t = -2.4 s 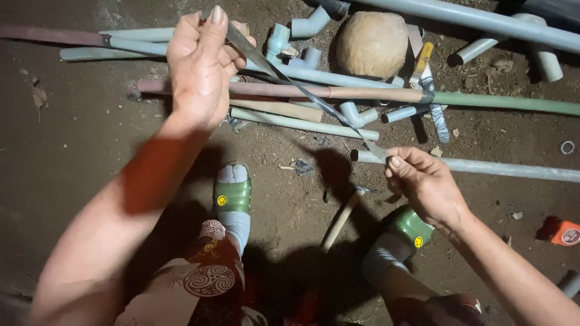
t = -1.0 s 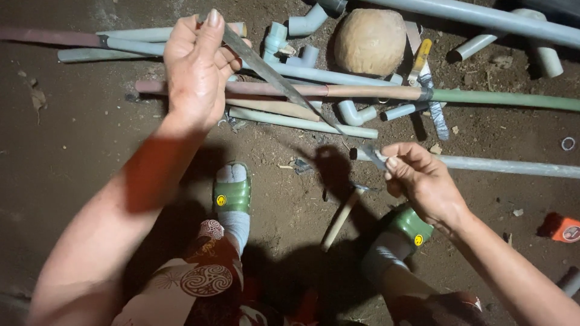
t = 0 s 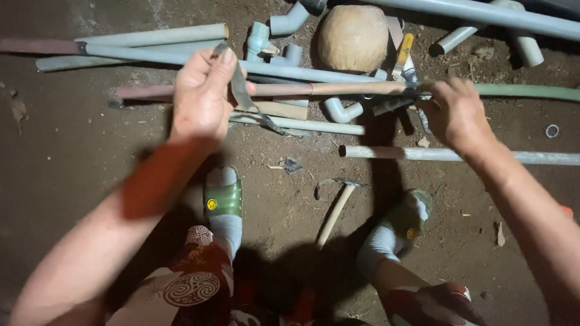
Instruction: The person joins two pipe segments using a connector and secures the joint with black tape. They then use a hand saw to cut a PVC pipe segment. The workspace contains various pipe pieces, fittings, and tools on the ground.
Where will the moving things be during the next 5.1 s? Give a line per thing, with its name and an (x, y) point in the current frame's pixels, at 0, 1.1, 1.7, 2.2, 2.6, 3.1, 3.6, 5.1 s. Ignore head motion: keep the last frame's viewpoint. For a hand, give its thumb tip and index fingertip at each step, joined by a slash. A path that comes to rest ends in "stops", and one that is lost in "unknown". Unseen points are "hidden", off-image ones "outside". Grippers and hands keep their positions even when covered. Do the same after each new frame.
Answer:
black rubber tape strip: (243, 95) (289, 117) (292, 123) (314, 115) (314, 134) (330, 113) (323, 121) (350, 85)
long joined pink, tan and green hose: (412, 90) (342, 97) (340, 102) (343, 96) (342, 101) (338, 104) (338, 104) (347, 87)
left hand: (226, 58)/(234, 56) (313, 126)/(308, 112) (313, 128)/(314, 130) (305, 122)/(304, 129) (314, 120)/(323, 129) (311, 129)/(312, 136) (310, 140)/(311, 138) (291, 134)/(314, 130)
right hand: (428, 101)/(423, 90) (357, 114)/(342, 98) (355, 117)/(340, 105) (356, 111)/(343, 97) (356, 113)/(342, 101) (353, 117)/(338, 104) (354, 116)/(340, 104) (355, 96)/(344, 89)

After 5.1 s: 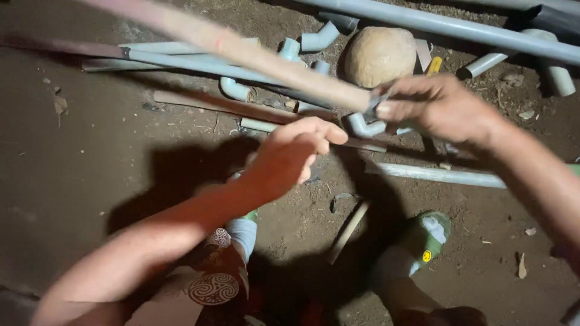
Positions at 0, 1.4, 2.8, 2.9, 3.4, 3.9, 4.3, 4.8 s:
black rubber tape strip: (377, 101) (389, 136) (382, 147) (379, 146) (365, 140) (366, 141) (363, 146) (376, 133)
long joined pink, tan and green hose: (373, 102) (379, 145) (370, 140) (365, 139) (361, 147) (366, 145) (364, 146) (372, 133)
left hand: (319, 145)/(340, 143) (355, 149)/(355, 85) (382, 153)/(373, 175) (386, 147)/(376, 166) (391, 95)/(386, 112) (373, 108)/(372, 118) (371, 105)/(367, 122) (364, 103)/(363, 109)
right hand: (382, 112)/(371, 104) (396, 154)/(373, 134) (369, 141)/(365, 134) (363, 152)/(363, 142) (368, 161)/(372, 152) (374, 154)/(378, 149) (374, 152)/(368, 128) (389, 145)/(378, 130)

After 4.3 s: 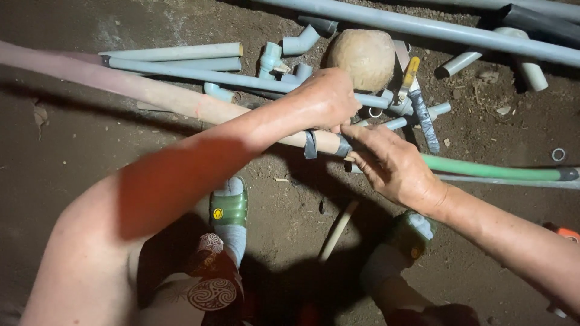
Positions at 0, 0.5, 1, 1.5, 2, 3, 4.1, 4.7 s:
black rubber tape strip: (343, 147) (351, 134) (353, 123) (347, 126) (344, 120) (337, 144) (352, 116) (354, 106)
long joined pink, tan and green hose: (343, 147) (350, 134) (353, 122) (347, 122) (342, 117) (340, 113) (343, 128) (342, 125)
left hand: (348, 106)/(346, 123) (331, 106)/(330, 111) (335, 131)/(342, 117) (339, 143)/(342, 138) (343, 130)/(342, 143) (340, 176)/(337, 184) (375, 73)/(374, 86) (375, 67)/(368, 84)
right hand: (352, 152)/(345, 130) (366, 145)/(356, 131) (369, 134)/(353, 121) (366, 141)/(351, 119) (356, 133)/(357, 120) (367, 130)/(351, 107) (368, 144)/(358, 127) (368, 145)/(352, 111)

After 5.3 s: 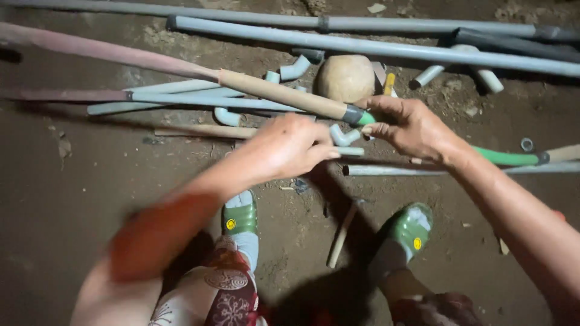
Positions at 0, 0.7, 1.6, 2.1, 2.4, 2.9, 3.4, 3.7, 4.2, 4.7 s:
black rubber tape strip: (353, 116) (345, 121) (368, 134) (370, 131) (370, 129) (361, 127) (370, 116) (376, 109) (366, 121) (365, 131)
long joined pink, tan and green hose: (352, 114) (345, 119) (372, 115) (369, 125) (361, 131) (360, 132) (371, 109) (379, 104) stops
left hand: (331, 151)/(321, 156) (322, 114)/(332, 103) (368, 149)/(366, 157) (385, 141)/(378, 160) (392, 98)/(378, 103) (379, 109)/(351, 91) (336, 151)/(330, 152) (362, 126)/(353, 106) (357, 136)/(360, 129) (359, 153)/(359, 154)
right hand: (361, 131)/(353, 105) (357, 138)/(348, 114) (384, 132)/(382, 107) (373, 137)/(373, 118) (379, 144)/(376, 131) (376, 144)/(371, 118) (387, 128)/(380, 109) (392, 121)/(387, 106) (397, 122)/(386, 101) (394, 117)/(391, 98)

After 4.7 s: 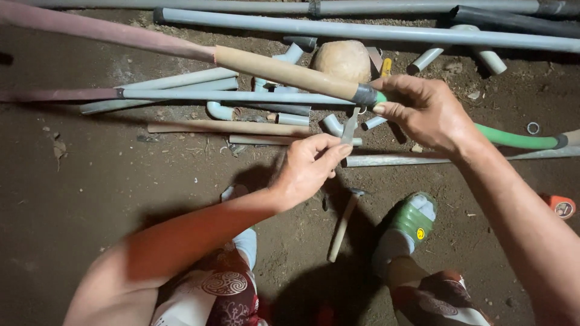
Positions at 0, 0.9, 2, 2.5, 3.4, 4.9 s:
black rubber tape strip: (351, 127) (357, 121) (350, 122) (367, 109) (354, 126) (366, 116)
long joined pink, tan and green hose: (364, 95) (354, 120) (349, 125) (367, 108) (368, 100) (367, 112)
left hand: (348, 148)/(348, 150) (375, 88)/(373, 105) (357, 56)/(349, 45) (331, 124)/(329, 108) (345, 149)/(352, 146) (366, 128)/(364, 131)
right hand: (377, 110)/(373, 92) (369, 135)/(368, 129) (363, 143)/(353, 116) (385, 125)/(369, 102) (379, 119)/(370, 96) (376, 127)/(370, 105)

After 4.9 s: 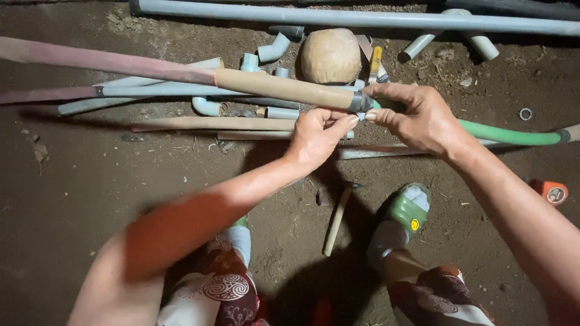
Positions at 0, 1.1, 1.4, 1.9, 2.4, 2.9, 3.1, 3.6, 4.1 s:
black rubber tape strip: (359, 106) (337, 121) (331, 123) (307, 131) (321, 139) (357, 128) (359, 128) (356, 124) (361, 100)
long joined pink, tan and green hose: (360, 101) (337, 121) (331, 123) (302, 132) (309, 140) (357, 128) (359, 128) (356, 124) (361, 100)
left hand: (359, 119)/(357, 121) (344, 132)/(332, 127) (341, 130)/(332, 123) (303, 140)/(308, 137) (316, 148)/(320, 148) (358, 136)/(355, 135) (356, 138)/(357, 137) (357, 133)/(355, 137) (320, 149)/(317, 157)
right hand: (369, 118)/(363, 94) (342, 137)/(338, 110) (343, 128)/(333, 116) (547, 106)/(536, 115) outside (530, 76)/(539, 54) (383, 123)/(371, 98) (355, 138)/(346, 113) (371, 115)/(359, 96)

